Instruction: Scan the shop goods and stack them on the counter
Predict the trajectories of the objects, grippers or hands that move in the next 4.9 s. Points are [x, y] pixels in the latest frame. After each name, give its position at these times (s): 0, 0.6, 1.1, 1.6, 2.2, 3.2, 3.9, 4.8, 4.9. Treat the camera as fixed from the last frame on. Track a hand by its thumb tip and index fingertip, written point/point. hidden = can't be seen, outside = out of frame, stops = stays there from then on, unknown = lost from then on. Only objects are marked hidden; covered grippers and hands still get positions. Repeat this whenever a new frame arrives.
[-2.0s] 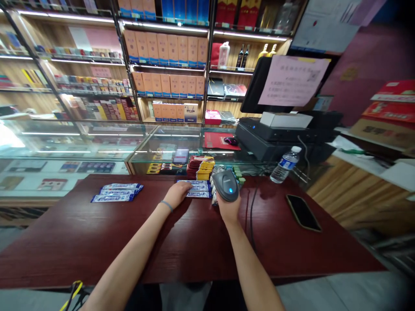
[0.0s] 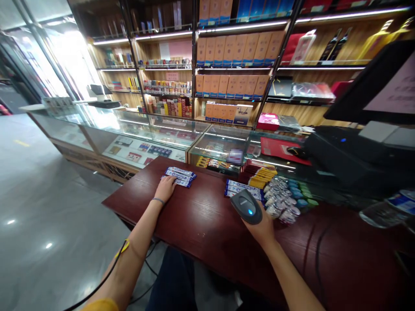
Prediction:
grey handheld barcode scanner: [246, 206] [253, 204] [256, 202] [246, 208] [249, 208] [296, 202] [290, 201] [242, 211] [243, 211]
blue and white candy stick: [180, 180] [192, 176] [215, 175] [203, 171] [202, 170] [247, 196] [247, 197] hidden hidden
left hand: [176, 183]/[178, 179] [185, 177]/[186, 180] [213, 178]/[216, 177] [203, 174]/[206, 170] [202, 174]/[203, 169] [241, 198]/[245, 197] [240, 198]/[244, 192] [178, 178]/[181, 175] [179, 179]/[181, 177]
right hand: [243, 213]/[248, 201] [248, 210]/[254, 199] [251, 209]/[257, 197] [246, 215]/[247, 197] [249, 216]/[251, 201] [279, 203]/[290, 198] [272, 203]/[283, 198] [240, 215]/[242, 200] [240, 216]/[242, 201]

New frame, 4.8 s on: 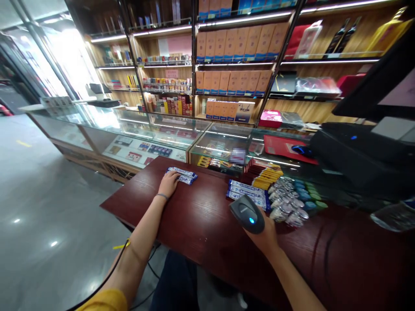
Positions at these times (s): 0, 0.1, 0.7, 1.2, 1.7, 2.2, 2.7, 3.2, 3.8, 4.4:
grey handheld barcode scanner: [247, 214] [248, 214] [251, 211] [261, 207] [259, 206] [262, 207] [252, 206] [249, 207] [297, 202] [298, 203]
blue and white candy stick: [183, 179] [183, 179] [187, 171] [216, 181] [213, 195] [216, 205] [215, 188] [214, 186] [250, 187] [256, 189]
left hand: [178, 179]/[181, 176] [179, 179]/[182, 177] [185, 175]/[186, 170] [213, 173]/[216, 173] [215, 181]/[221, 182] [223, 209]/[230, 192] [220, 190]/[217, 186] [217, 188]/[216, 184] [243, 190]/[251, 189] [250, 190]/[256, 191]
right hand: [245, 219]/[247, 203] [245, 219]/[247, 204] [246, 216]/[251, 204] [254, 212]/[261, 201] [255, 213]/[261, 202] [256, 212]/[263, 202] [253, 215]/[256, 202] [251, 217]/[253, 203] [283, 205]/[296, 198] [284, 205]/[296, 199]

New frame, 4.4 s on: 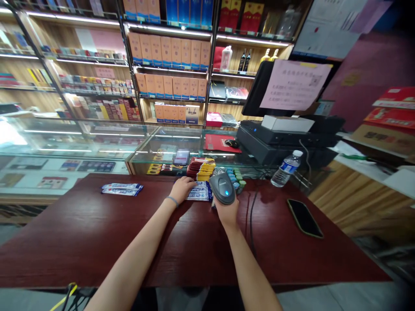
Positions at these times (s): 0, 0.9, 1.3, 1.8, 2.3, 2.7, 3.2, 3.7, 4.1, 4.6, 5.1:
grey handheld barcode scanner: [222, 187] [220, 188] [217, 190] [199, 201] [200, 202] [202, 199] [203, 196] [189, 203] [193, 200] [222, 185] [227, 185]
blue and white candy stick: hidden hidden hidden [125, 189] [127, 190] [120, 176] [163, 185] [158, 191] [160, 190] [179, 184] [195, 187]
left hand: [193, 187]/[199, 186] [192, 185]/[197, 183] [179, 180]/[183, 175] [117, 190]/[122, 181] [119, 194]/[128, 188] [122, 180]/[114, 175] [162, 190]/[164, 179] [157, 195]/[161, 185] [158, 193]/[161, 183] [170, 191]/[175, 184] [187, 192]/[195, 190]
right hand: [213, 192]/[222, 185] [211, 193]/[219, 185] [207, 196]/[217, 186] [196, 207]/[198, 198] [197, 206]/[200, 198] [198, 206]/[202, 195] [198, 203]/[203, 193] [191, 212]/[192, 198] [195, 208]/[196, 196] [214, 193]/[222, 185] [217, 191]/[225, 185]

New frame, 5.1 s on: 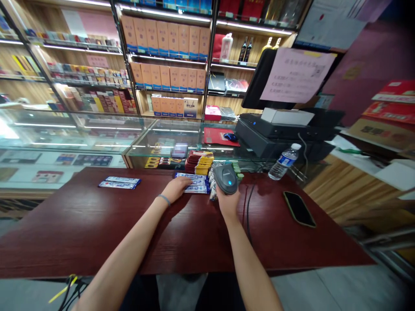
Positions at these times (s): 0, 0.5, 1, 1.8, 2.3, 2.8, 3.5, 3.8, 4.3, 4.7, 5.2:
grey handheld barcode scanner: [226, 178] [224, 179] [224, 180] [197, 196] [195, 197] [199, 193] [192, 192] [190, 195] [208, 183] [222, 178] [226, 178]
blue and white candy stick: [117, 185] [117, 185] [117, 185] [117, 185] [122, 187] [123, 168] [155, 181] [155, 180] [160, 175] [189, 179] [197, 177]
left hand: [185, 185]/[194, 183] [187, 185]/[196, 183] [187, 183]/[194, 180] [118, 187]/[122, 180] [118, 189]/[118, 186] [121, 174]/[128, 176] [153, 181]/[157, 181] [153, 181]/[157, 181] [157, 182]/[159, 176] [181, 184]/[184, 179] [189, 181]/[194, 179]
right hand: [215, 184]/[224, 178] [215, 184]/[223, 178] [215, 184]/[223, 178] [191, 201]/[195, 191] [190, 203]/[193, 192] [192, 199]/[198, 190] [191, 200]/[194, 186] [190, 203]/[192, 190] [202, 191]/[211, 180] [213, 185]/[222, 177] [217, 183]/[225, 177]

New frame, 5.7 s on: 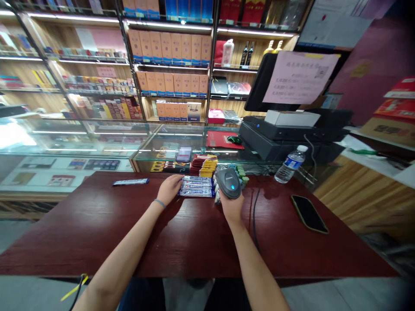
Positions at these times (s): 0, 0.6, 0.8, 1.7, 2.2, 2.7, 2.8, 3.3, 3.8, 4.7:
grey handheld barcode scanner: [228, 182] [205, 197] [206, 197] [212, 190] [199, 195] [201, 195] [204, 195] [227, 182] [232, 182] [231, 182]
blue and white candy stick: [130, 181] [130, 181] [134, 182] [165, 180] [169, 182] [169, 182] [170, 182] [196, 190] [199, 194] [199, 195]
left hand: [182, 181]/[186, 177] [136, 183]/[139, 179] [132, 184]/[134, 176] [158, 177]/[165, 179] [165, 184]/[168, 180] [164, 184]/[167, 180] [164, 184]/[168, 180] [185, 194]/[190, 188] [194, 199]/[201, 196] [193, 200]/[199, 193]
right hand: [219, 188]/[227, 182] [202, 202]/[205, 193] [203, 202]/[206, 192] [206, 196]/[213, 185] [200, 203]/[202, 187] [201, 204]/[202, 193] [202, 203]/[205, 191] [219, 190]/[226, 181] stops

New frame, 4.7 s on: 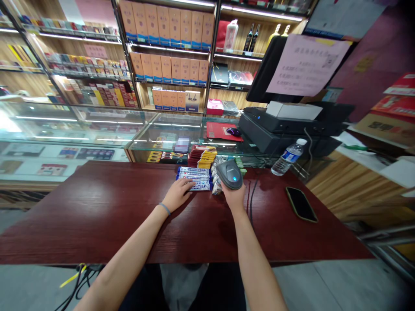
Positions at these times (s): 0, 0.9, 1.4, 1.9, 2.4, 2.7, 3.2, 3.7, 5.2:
grey handheld barcode scanner: [230, 174] [246, 170] [251, 172] [246, 171] [209, 176] [195, 186] [197, 190] [208, 188] [231, 175]
yellow and dark red snack packet: hidden [202, 148] [206, 148] [205, 138] [156, 160] [150, 163] [150, 163] [114, 160] [118, 164]
left hand: [191, 191]/[197, 183] [186, 176]/[189, 171] [206, 157]/[213, 149] [199, 148]/[200, 140] [156, 164]/[153, 162] [152, 169]/[148, 166] [152, 168]/[149, 165] [119, 167]/[119, 160] [167, 161]/[170, 156]
right hand: [220, 180]/[226, 174] [234, 174]/[236, 173] [241, 178]/[244, 174] [236, 177]/[244, 167] [206, 184]/[210, 171] [197, 194]/[197, 179] [197, 196]/[197, 184] [203, 193]/[206, 183] [220, 182]/[226, 175]

